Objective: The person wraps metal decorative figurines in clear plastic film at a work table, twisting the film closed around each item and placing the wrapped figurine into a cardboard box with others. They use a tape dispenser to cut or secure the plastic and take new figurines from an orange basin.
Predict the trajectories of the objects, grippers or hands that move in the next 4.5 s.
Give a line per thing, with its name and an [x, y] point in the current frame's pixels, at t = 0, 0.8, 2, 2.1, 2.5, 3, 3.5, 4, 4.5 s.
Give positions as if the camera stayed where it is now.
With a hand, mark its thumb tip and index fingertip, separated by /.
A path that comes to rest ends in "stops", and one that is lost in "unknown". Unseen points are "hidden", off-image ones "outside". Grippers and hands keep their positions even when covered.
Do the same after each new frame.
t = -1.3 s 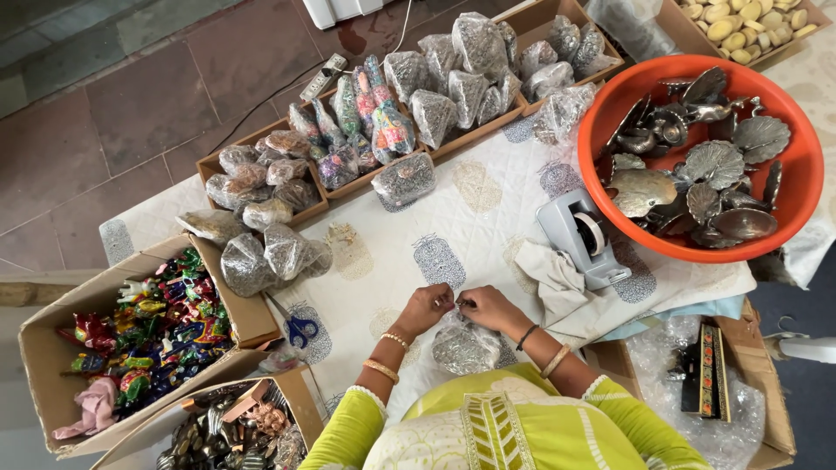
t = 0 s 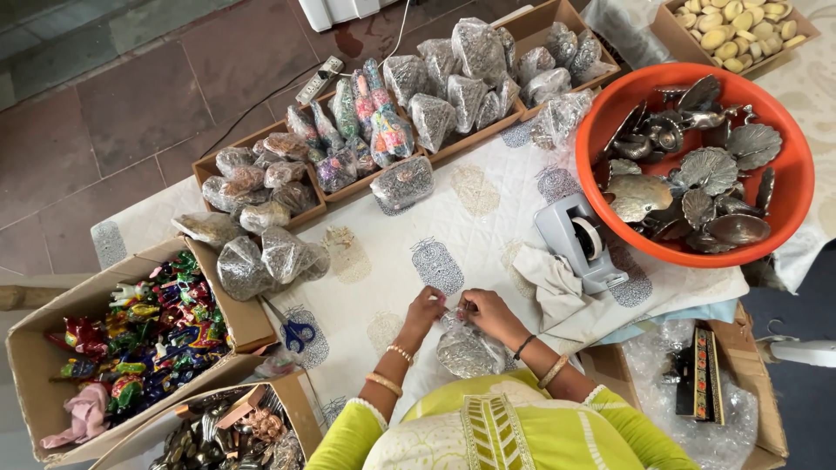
left hand: [446, 308]/[445, 304] [450, 312]/[448, 320] [456, 311]/[454, 322] [453, 310]/[453, 321] [452, 307]/[451, 319] [455, 307]/[456, 314] stops
right hand: [462, 316]/[462, 309] [467, 316]/[462, 312] [488, 317]/[486, 314] [490, 302]/[487, 300] [480, 312]/[480, 309] [490, 305]/[484, 296] [620, 264]/[624, 267] [605, 276]/[610, 273] [614, 277]/[618, 274]

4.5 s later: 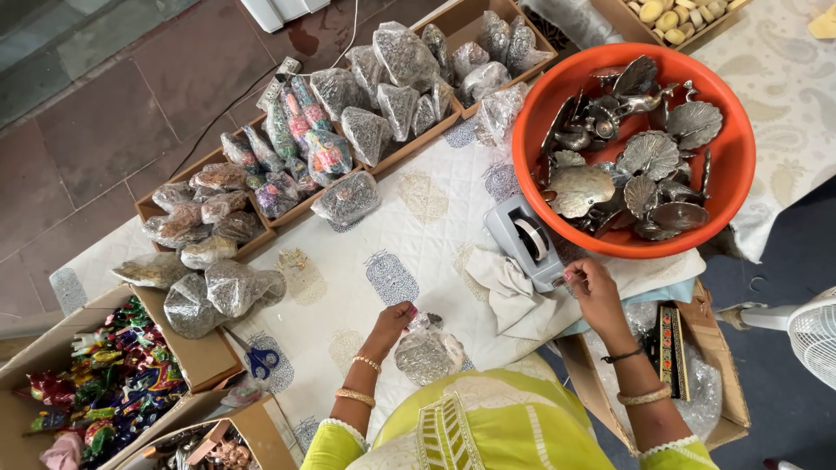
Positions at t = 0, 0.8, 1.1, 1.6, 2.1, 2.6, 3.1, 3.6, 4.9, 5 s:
metal figurine in clear plastic wrap: [427, 352] [434, 355] [435, 355] [432, 356] [432, 355] [431, 355] [425, 354] [419, 361] [409, 309] [401, 310]
left hand: [415, 311]/[414, 322] [420, 313]/[421, 323] [425, 312]/[419, 324] [420, 315]/[423, 319] [422, 315]/[422, 323] [422, 316]/[418, 323] [410, 316]/[415, 321] [415, 320]/[418, 322] [394, 323]/[377, 276] [400, 327]/[392, 287]
right hand: [564, 277]/[568, 274] [539, 318]/[538, 317] [444, 312]/[451, 308] [422, 313]/[425, 309] [432, 310]/[424, 302] [425, 318]/[424, 304] [445, 298]/[443, 297] [433, 321]/[428, 322] [419, 296]/[417, 296] [416, 298]/[417, 300]

